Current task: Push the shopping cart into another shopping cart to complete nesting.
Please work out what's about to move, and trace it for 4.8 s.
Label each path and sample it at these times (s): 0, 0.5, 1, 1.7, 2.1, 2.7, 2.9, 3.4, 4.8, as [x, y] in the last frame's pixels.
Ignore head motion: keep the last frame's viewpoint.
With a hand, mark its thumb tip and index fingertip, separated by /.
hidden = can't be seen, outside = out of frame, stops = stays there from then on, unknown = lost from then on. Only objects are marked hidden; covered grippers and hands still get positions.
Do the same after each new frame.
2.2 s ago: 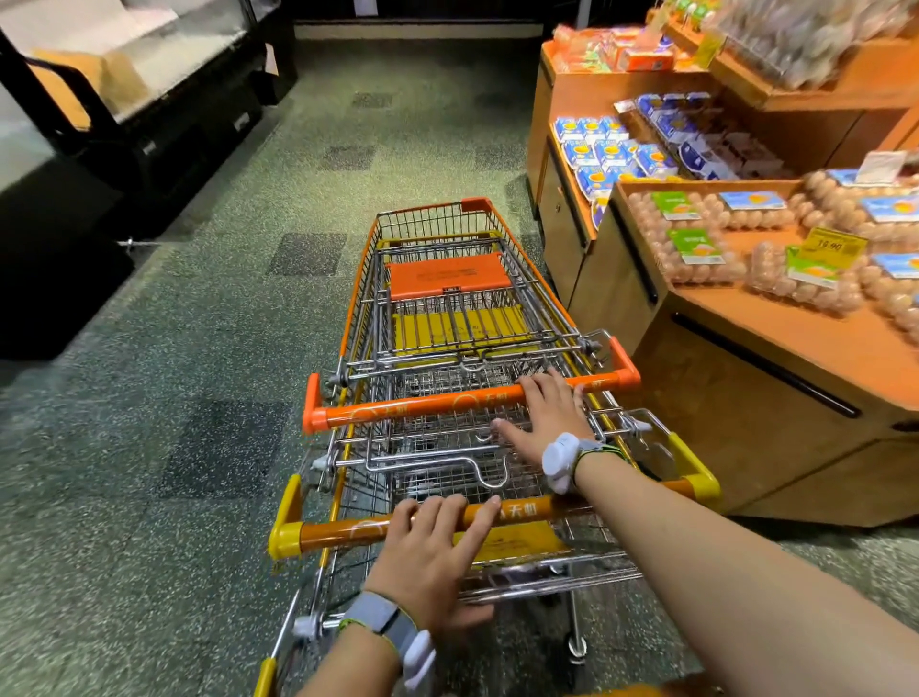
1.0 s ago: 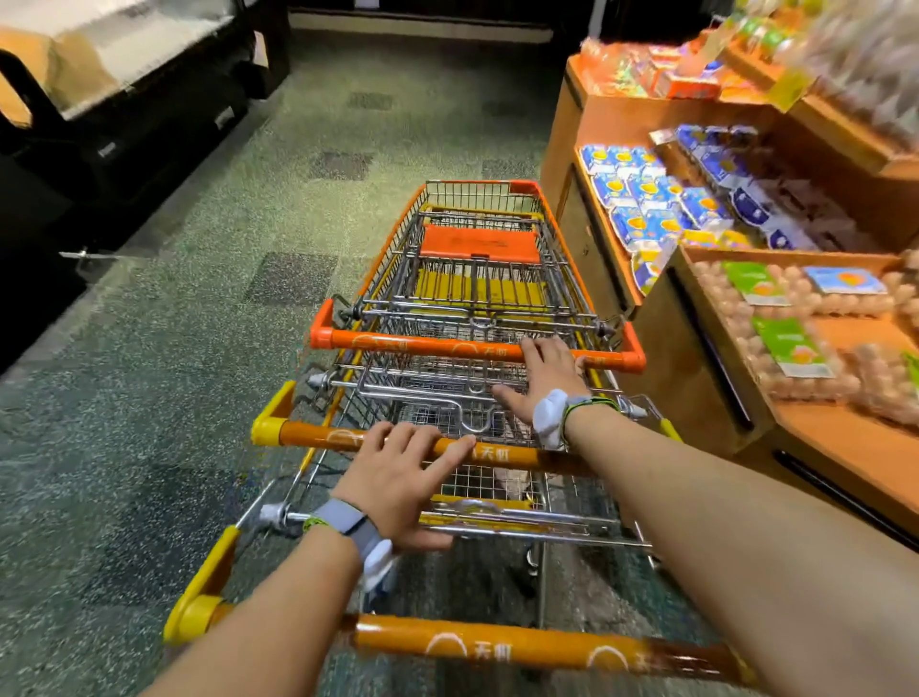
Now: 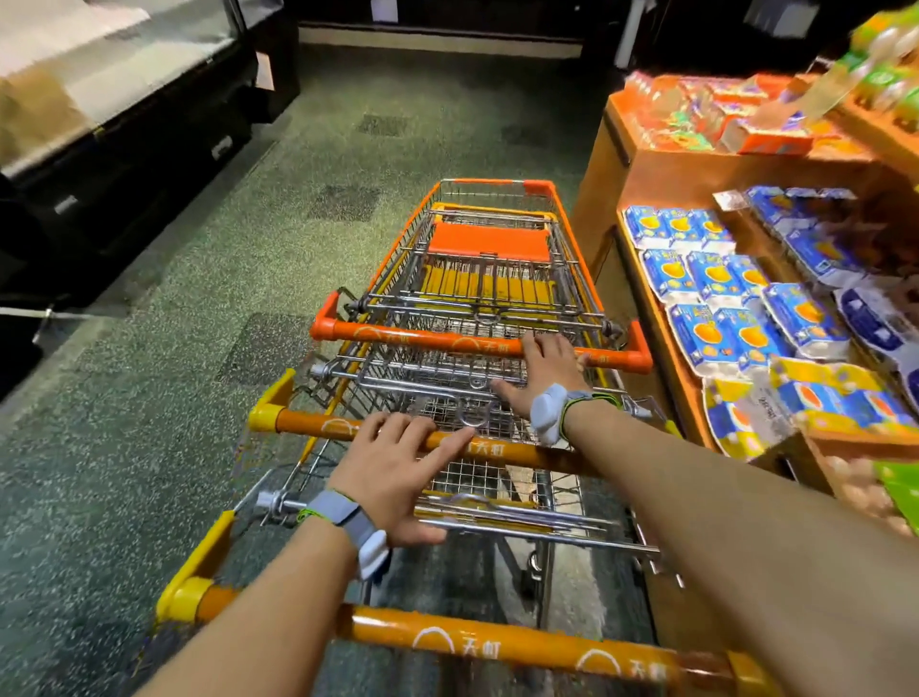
stack of nested shopping carts: [477, 345] [469, 222] [462, 141] [460, 74] [453, 51] [450, 23] [450, 16] outside outside
left hand: [443, 549]/[459, 429] [453, 336]/[461, 269] [468, 208]/[465, 168] [470, 117]/[463, 95] [463, 90]/[458, 67] [461, 54]/[455, 36] [461, 46]/[454, 32] [459, 24]/[452, 11] outside
right hand: [491, 377]/[527, 331] [481, 250]/[508, 218] [477, 159]/[495, 146] [468, 94]/[481, 83] [462, 67]/[473, 59] [457, 38]/[465, 34] [455, 31]/[463, 26] [451, 14]/[457, 8] outside

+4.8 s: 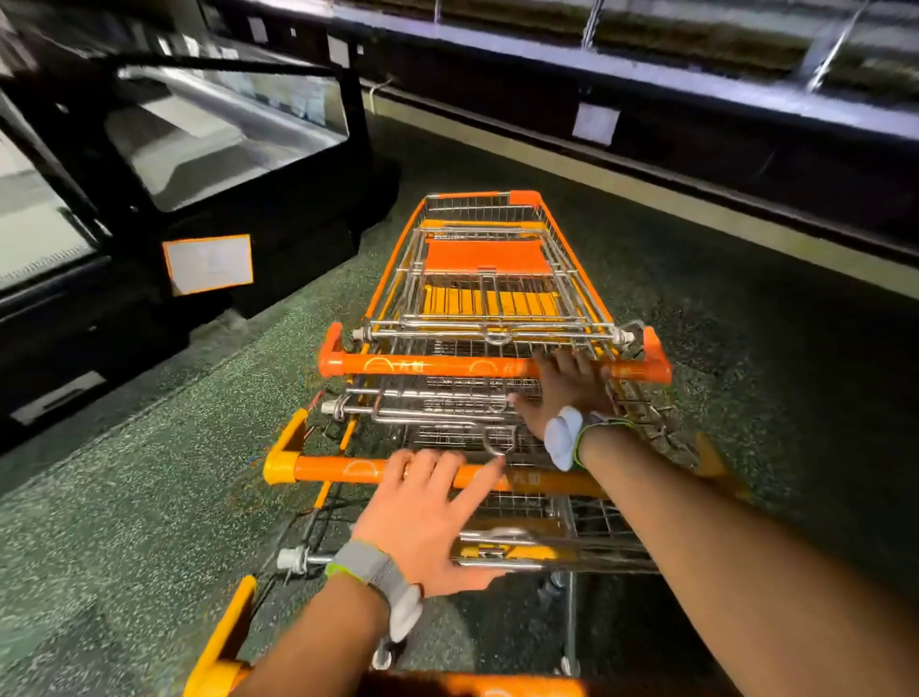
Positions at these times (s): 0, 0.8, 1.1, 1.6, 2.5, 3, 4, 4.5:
stack of nested shopping carts: [488, 368] [613, 209] [644, 170] [658, 134] [659, 82] [641, 63] [569, 36] [529, 28]
left hand: [505, 569]/[489, 459] [663, 297]/[632, 250] [695, 245]/[660, 205] [712, 189]/[675, 163] [716, 123]/[680, 105] [695, 96]/[662, 82] [608, 61]/[586, 50] [568, 45]/[545, 40]
right hand: [509, 391]/[540, 345] [620, 231]/[630, 213] [643, 195]/[646, 175] [659, 155]/[656, 138] [664, 96]/[653, 84] [644, 75]/[634, 66] [569, 49]/[560, 43] [530, 42]/[521, 36]

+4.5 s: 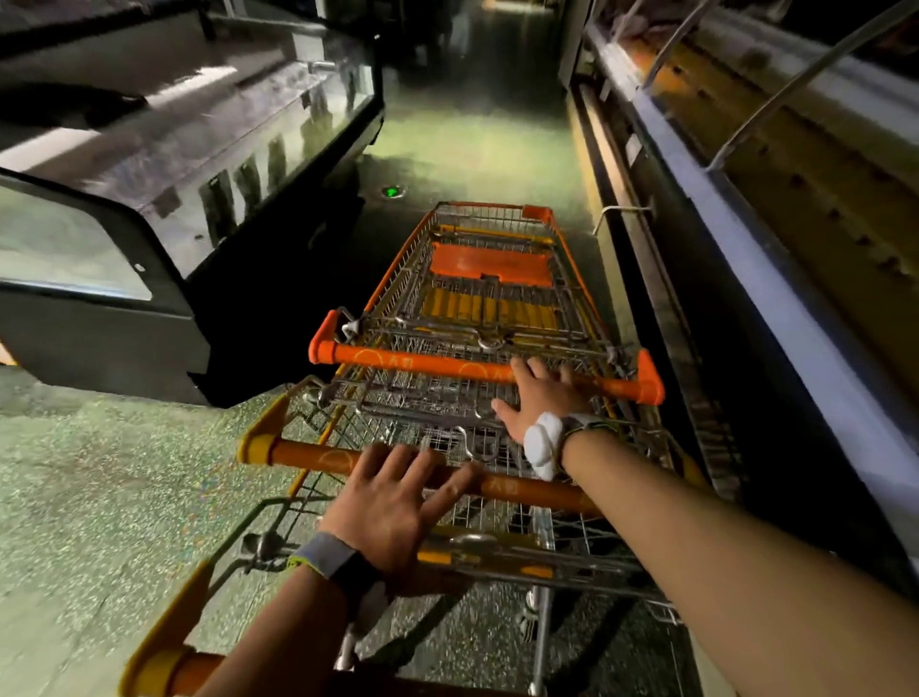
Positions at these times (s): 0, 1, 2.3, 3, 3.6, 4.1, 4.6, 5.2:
stack of nested shopping carts: [485, 371] [521, 179] [532, 91] [530, 64] [527, 49] [524, 38] [513, 31] [498, 23]
left hand: [471, 578]/[462, 460] [531, 248]/[519, 214] [554, 128]/[540, 108] [553, 93]/[538, 79] [546, 75]/[534, 63] [547, 59]/[532, 52] [540, 51]/[525, 44] [524, 43]/[509, 36]
right hand: [493, 401]/[516, 358] [523, 204]/[536, 183] [535, 108]/[537, 98] [532, 78]/[532, 69] [527, 60]/[526, 56] [524, 48]/[521, 44] [514, 39]/[511, 39] [499, 29]/[495, 30]

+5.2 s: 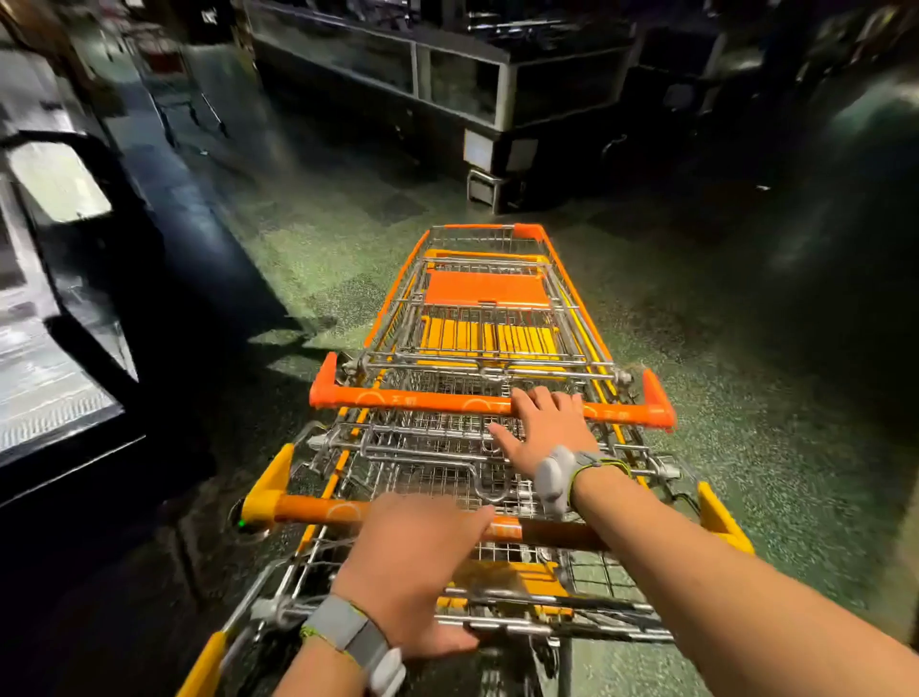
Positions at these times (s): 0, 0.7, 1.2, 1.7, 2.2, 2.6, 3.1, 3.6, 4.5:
stack of nested shopping carts: [485, 402] [526, 274] [516, 215] [505, 167] [471, 134] [438, 117] [399, 93] [361, 78] [314, 55]
left hand: [479, 657]/[475, 511] [549, 397]/[529, 332] [510, 288]/[526, 250] [509, 206]/[515, 194] [481, 170]/[487, 152] [451, 157]/[453, 131] [409, 114]/[407, 104] [375, 112]/[369, 89] [331, 75]/[319, 62]
right hand: [491, 419]/[512, 391] [519, 293]/[528, 281] [512, 228]/[519, 222] [500, 185]/[502, 179] [470, 150]/[472, 145] [439, 128]/[442, 125] [400, 107]/[403, 105] [364, 89]/[368, 87] [315, 66]/[319, 62]

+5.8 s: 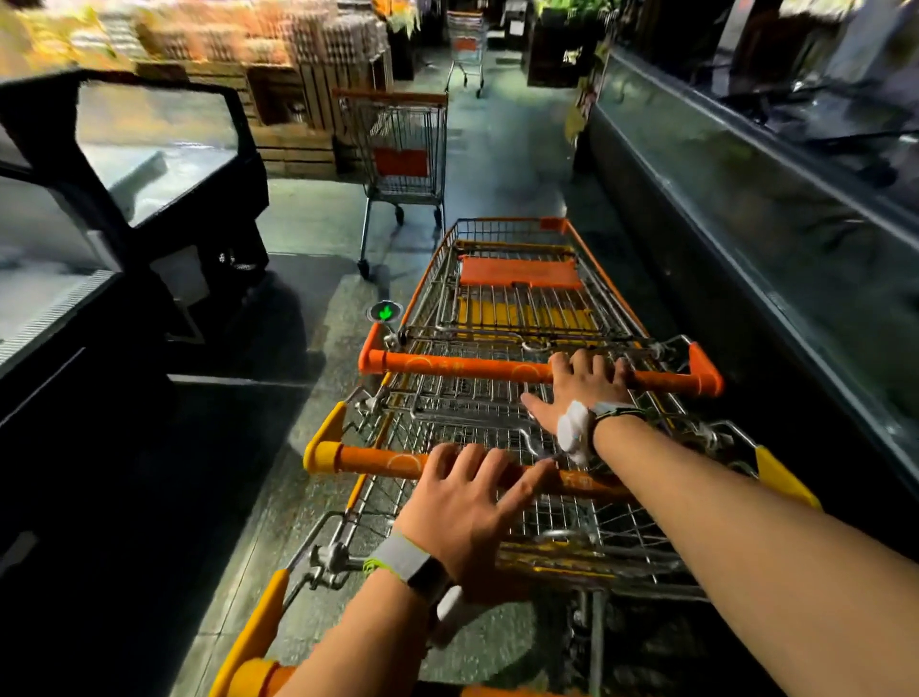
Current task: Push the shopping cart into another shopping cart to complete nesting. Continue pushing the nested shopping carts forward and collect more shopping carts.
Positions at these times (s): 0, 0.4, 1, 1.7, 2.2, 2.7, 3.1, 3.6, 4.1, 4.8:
stack of nested shopping carts: [528, 377] [545, 273] [553, 191] [560, 153] [548, 140] [606, 287] stops
single orange-handled shopping cart: [399, 151] [399, 151] [399, 151] [399, 151] [399, 151] [399, 151] [399, 151] [401, 140] [403, 143] [425, 136]
left hand: [543, 585]/[535, 450] [559, 393]/[550, 317] [568, 264]/[565, 214] [576, 205]/[572, 172] [567, 167]/[579, 162] [457, 110]/[453, 122] [418, 95]/[417, 99] [406, 88]/[400, 77] [413, 76]/[414, 93] [451, 83]/[445, 87]
right hand: [524, 393]/[558, 354] [538, 291]/[561, 266] [555, 209]/[571, 193] [562, 170]/[573, 160] [567, 133]/[568, 124] [487, 111]/[492, 114] [455, 96]/[460, 100] [432, 81]/[434, 76] [439, 89]/[442, 100] [477, 81]/[477, 89]

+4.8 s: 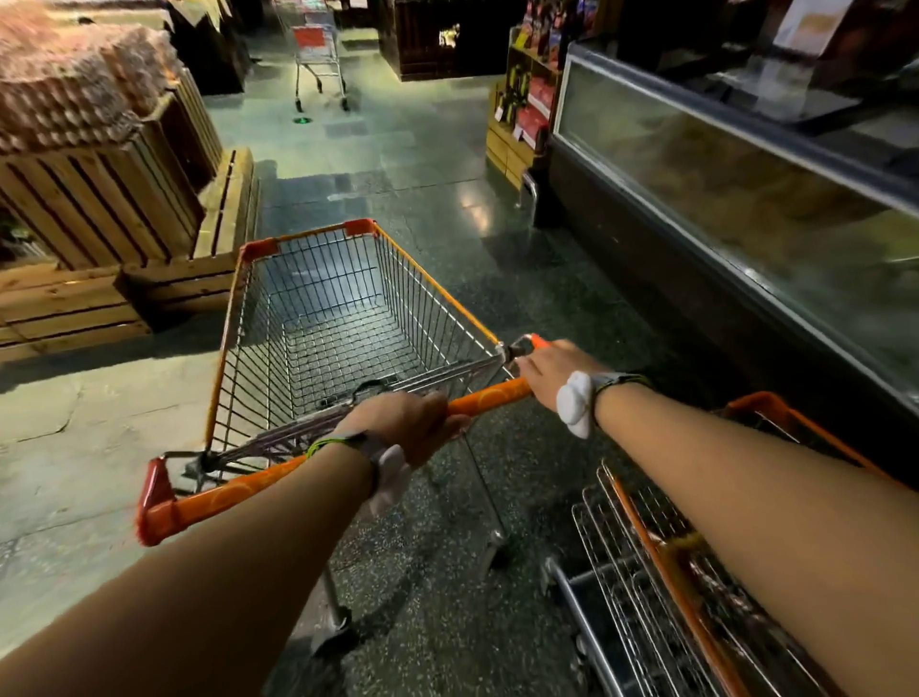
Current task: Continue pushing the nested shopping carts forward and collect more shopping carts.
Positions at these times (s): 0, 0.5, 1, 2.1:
stack of nested shopping carts: [747, 589] [747, 589] [915, 651] outside
single orange-handled shopping cart: [337, 356] [402, 323] [491, 317] [622, 331]
left hand: [466, 417]/[435, 410] [555, 359]/[522, 359] [690, 353]/[644, 358] outside/[860, 410]
right hand: [534, 353]/[530, 365] [617, 412]/[636, 351] [781, 522]/[845, 485] [809, 581]/[872, 530]

